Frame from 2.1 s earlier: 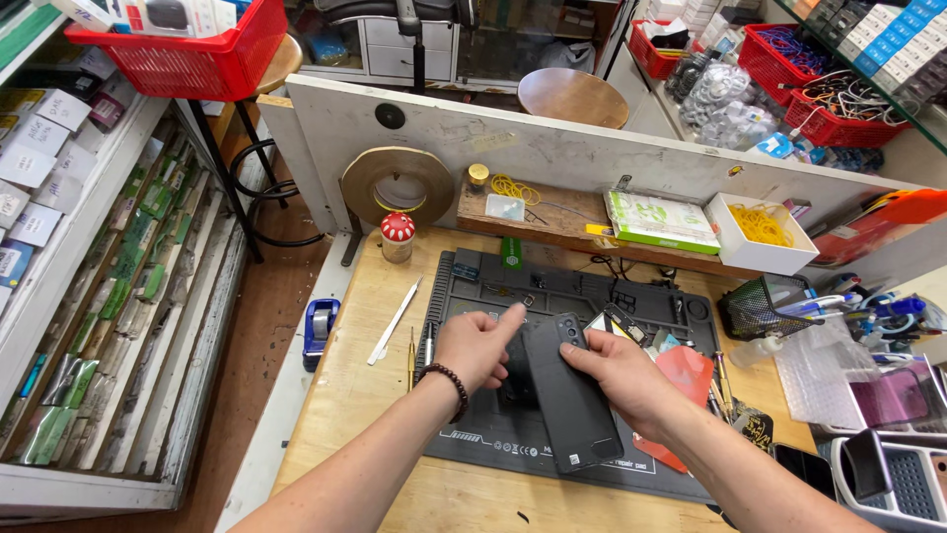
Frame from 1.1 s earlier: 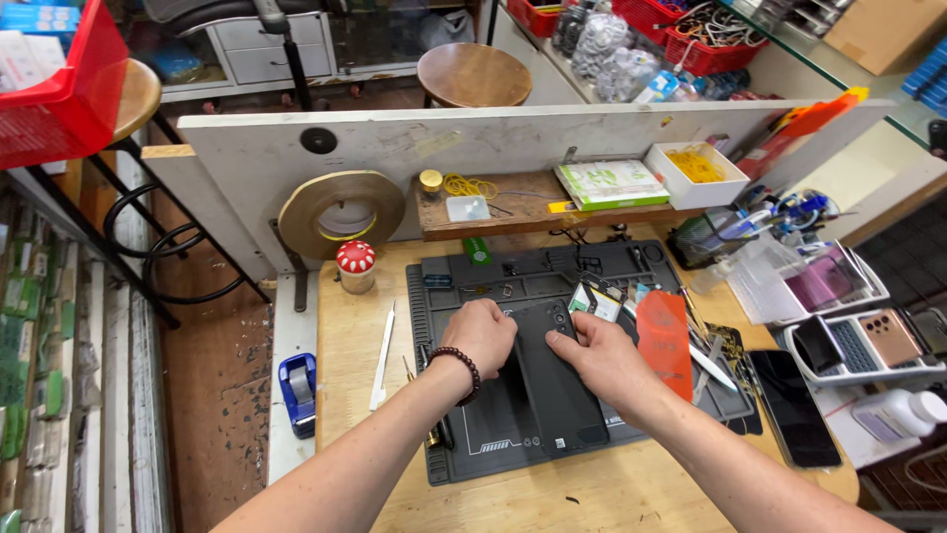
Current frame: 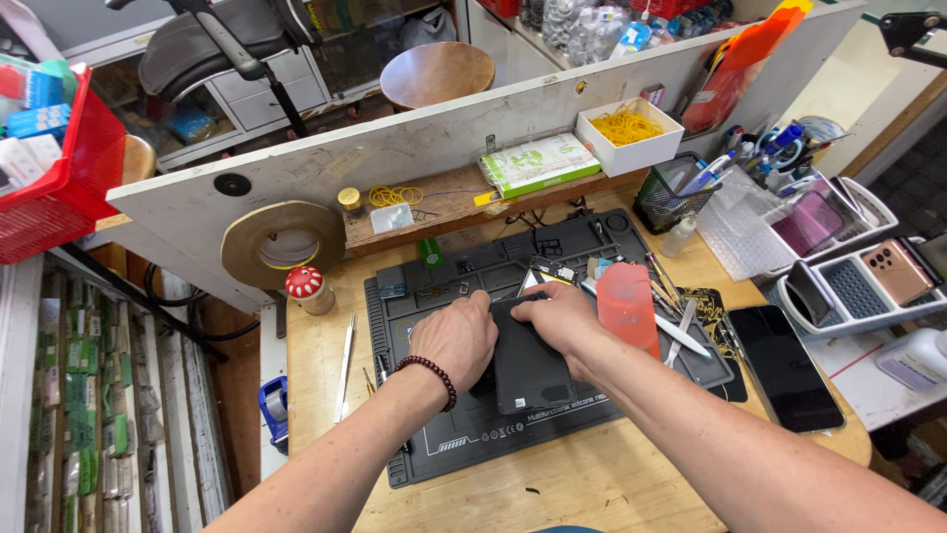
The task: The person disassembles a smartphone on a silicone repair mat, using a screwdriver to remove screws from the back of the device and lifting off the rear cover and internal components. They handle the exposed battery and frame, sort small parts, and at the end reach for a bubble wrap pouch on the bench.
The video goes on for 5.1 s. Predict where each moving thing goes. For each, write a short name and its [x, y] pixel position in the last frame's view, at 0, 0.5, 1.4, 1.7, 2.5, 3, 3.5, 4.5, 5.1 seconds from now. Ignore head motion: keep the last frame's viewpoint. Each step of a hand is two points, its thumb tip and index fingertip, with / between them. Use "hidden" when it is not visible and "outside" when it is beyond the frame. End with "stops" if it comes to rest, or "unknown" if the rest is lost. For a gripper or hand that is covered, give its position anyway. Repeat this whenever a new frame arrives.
black phone rear cover: [528, 357] [552, 335] [547, 379] [563, 387] [545, 359] [522, 336] [490, 333] [484, 344] [448, 343]
left hand: [486, 317]/[475, 317] [447, 323]/[444, 323] [515, 323]/[509, 340] [552, 325]/[547, 342] [533, 312]/[531, 324] [508, 306]/[510, 319] [479, 313]/[491, 315] [459, 304]/[458, 324] [415, 324]/[422, 329]
right hand: [511, 310]/[517, 296] [539, 289]/[543, 271] [540, 317]/[545, 304] [584, 330]/[582, 330] [570, 306]/[565, 320] [548, 297]/[543, 307] [515, 299]/[516, 308] [484, 306]/[492, 328] [433, 306]/[440, 325]

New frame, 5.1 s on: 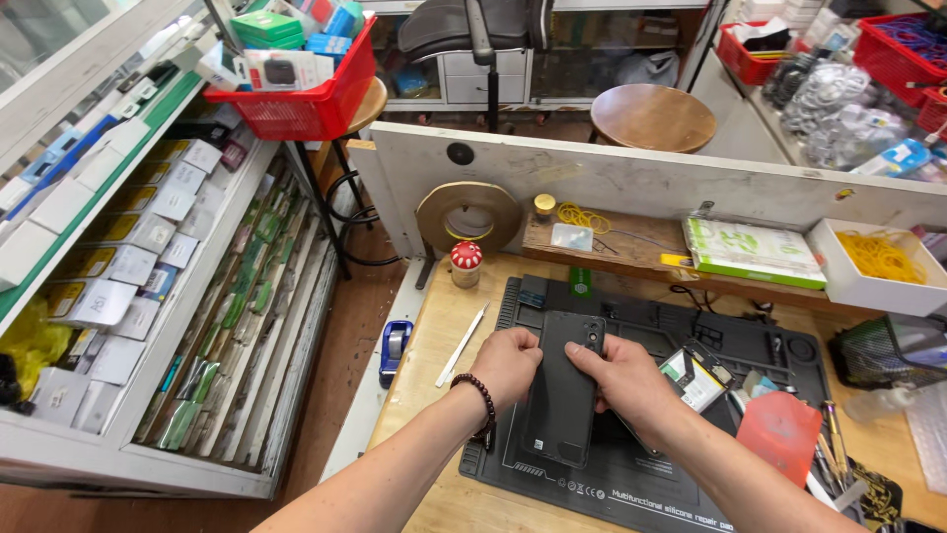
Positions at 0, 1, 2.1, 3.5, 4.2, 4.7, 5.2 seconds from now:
black phone rear cover: [564, 388] [582, 344] [589, 363] [589, 359] [605, 369] [603, 362] [614, 369]
left hand: [539, 352]/[543, 359] [573, 330]/[582, 333] [577, 349]/[587, 347] [569, 342]/[585, 332] [587, 350]/[603, 340] [585, 343]/[600, 335] [598, 356]/[609, 351]
right hand: [569, 346]/[566, 367] [615, 394]/[667, 436] [640, 412]/[657, 441] [614, 409]/[649, 451] [620, 408]/[654, 450] [638, 398]/[668, 442] [686, 387]/[665, 418]

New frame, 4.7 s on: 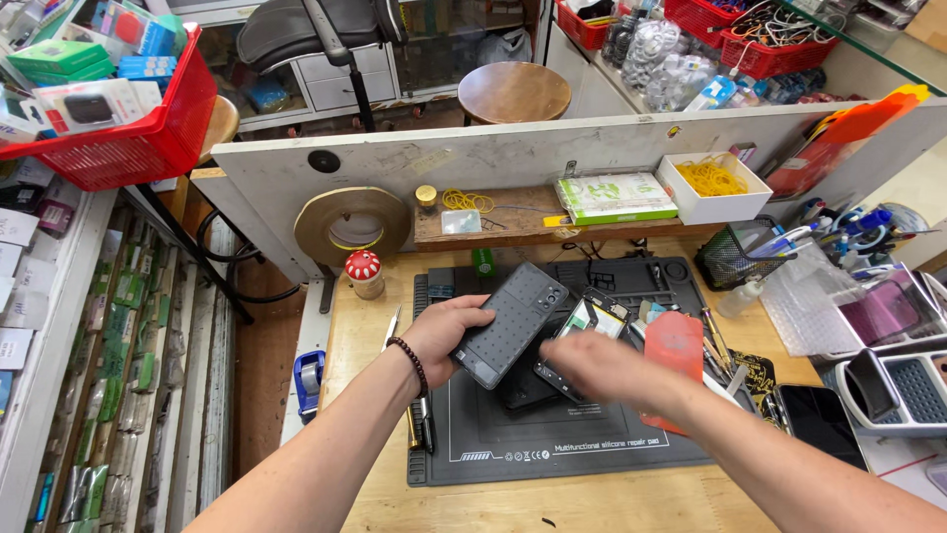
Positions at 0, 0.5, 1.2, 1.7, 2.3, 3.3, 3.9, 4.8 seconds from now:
black phone rear cover: [509, 324] [525, 327] [543, 341] [558, 356] [554, 350] [553, 358] [540, 378] [553, 366]
left hand: [489, 312]/[501, 301] [503, 320]/[512, 313] [522, 322]/[519, 324] [534, 343]/[537, 337] [526, 309]/[524, 320] [538, 317]/[538, 313] [558, 335]/[557, 328] [570, 321]/[574, 311]
right hand: [544, 347]/[577, 376] [580, 324]/[571, 357] [565, 327]/[559, 343] [589, 327]/[586, 345] [568, 347]/[571, 358] [567, 324]/[579, 307] [570, 322]/[572, 319] [586, 310]/[593, 304]

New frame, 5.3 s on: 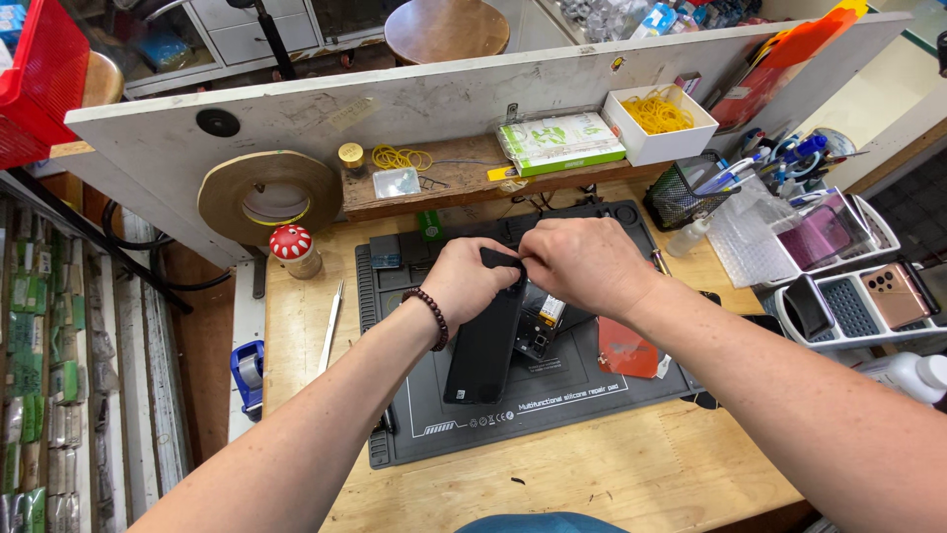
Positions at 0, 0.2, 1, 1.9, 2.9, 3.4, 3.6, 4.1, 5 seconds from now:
black phone rear cover: [485, 329] [480, 327] [406, 329] [437, 340] stops
left hand: [518, 276]/[519, 266] [515, 268]/[518, 259] [430, 286]/[407, 251] [494, 316]/[495, 316] [476, 313]/[470, 316] [489, 256]/[493, 260] [468, 247]/[473, 251] [409, 253]/[413, 258] [263, 99]/[274, 108]
right hand: [529, 263]/[531, 259] [527, 246]/[532, 244] [560, 318]/[567, 321] [563, 308]/[578, 256] [563, 305]/[578, 259] stops

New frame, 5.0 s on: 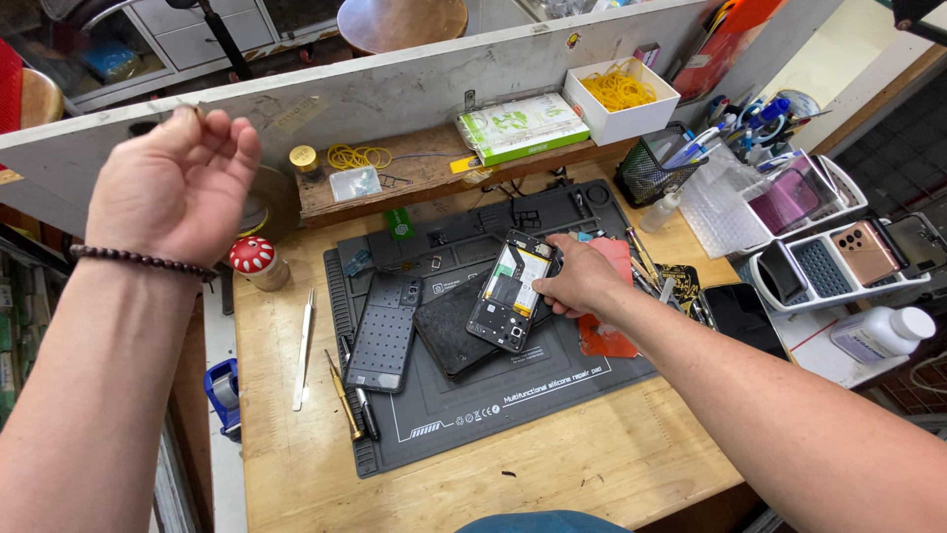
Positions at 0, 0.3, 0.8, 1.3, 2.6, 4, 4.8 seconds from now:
left hand: [194, 100]/[208, 109] [365, 217]/[372, 220] [475, 264]/[471, 266] [459, 295]/[462, 263] [424, 274]/[432, 274] [497, 277]/[501, 249] [497, 227]/[512, 239]
right hand: [536, 288]/[546, 242] [538, 289]/[546, 243] [487, 248]/[476, 232] [485, 270]/[483, 267] [470, 315]/[457, 297] [529, 224]/[519, 229] [489, 248]/[500, 242]

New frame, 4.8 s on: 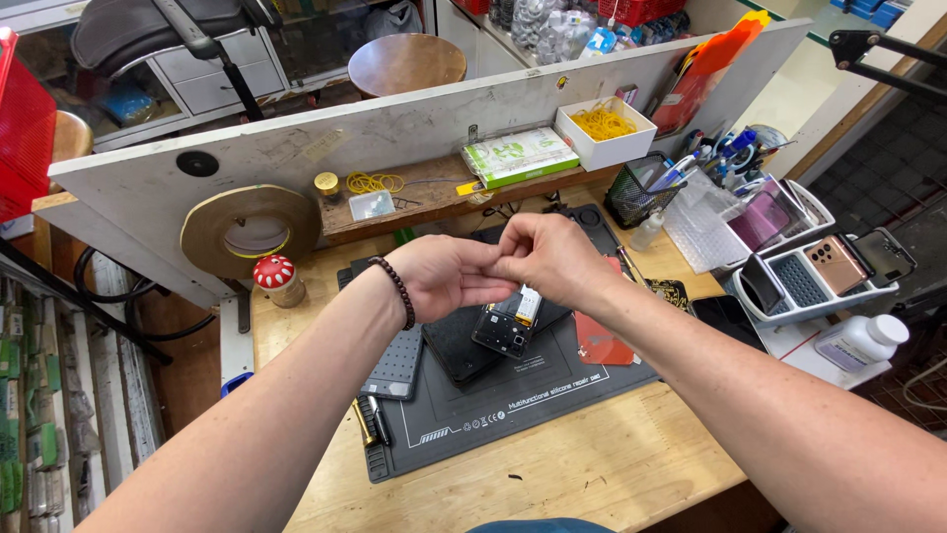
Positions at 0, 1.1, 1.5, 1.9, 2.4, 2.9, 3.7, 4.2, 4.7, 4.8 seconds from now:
opened smartphone with exposed battery: [513, 312] [516, 305] [518, 301] [518, 300] [518, 300] [520, 299] [525, 301] stops
left hand: [498, 246]/[512, 258] [459, 329]/[470, 335] [514, 368]/[476, 340] [513, 361]/[472, 337] [516, 365]/[478, 333] [518, 365]/[480, 331] [515, 368]/[479, 332] stops
right hand: [491, 265]/[501, 261] [518, 362]/[530, 371] [524, 353]/[529, 361] [525, 348]/[529, 357] [538, 329]/[538, 337] [572, 287]/[570, 293] [636, 238]/[633, 242] [548, 305]/[553, 302] [610, 257]/[617, 260] [627, 243]/[634, 246]

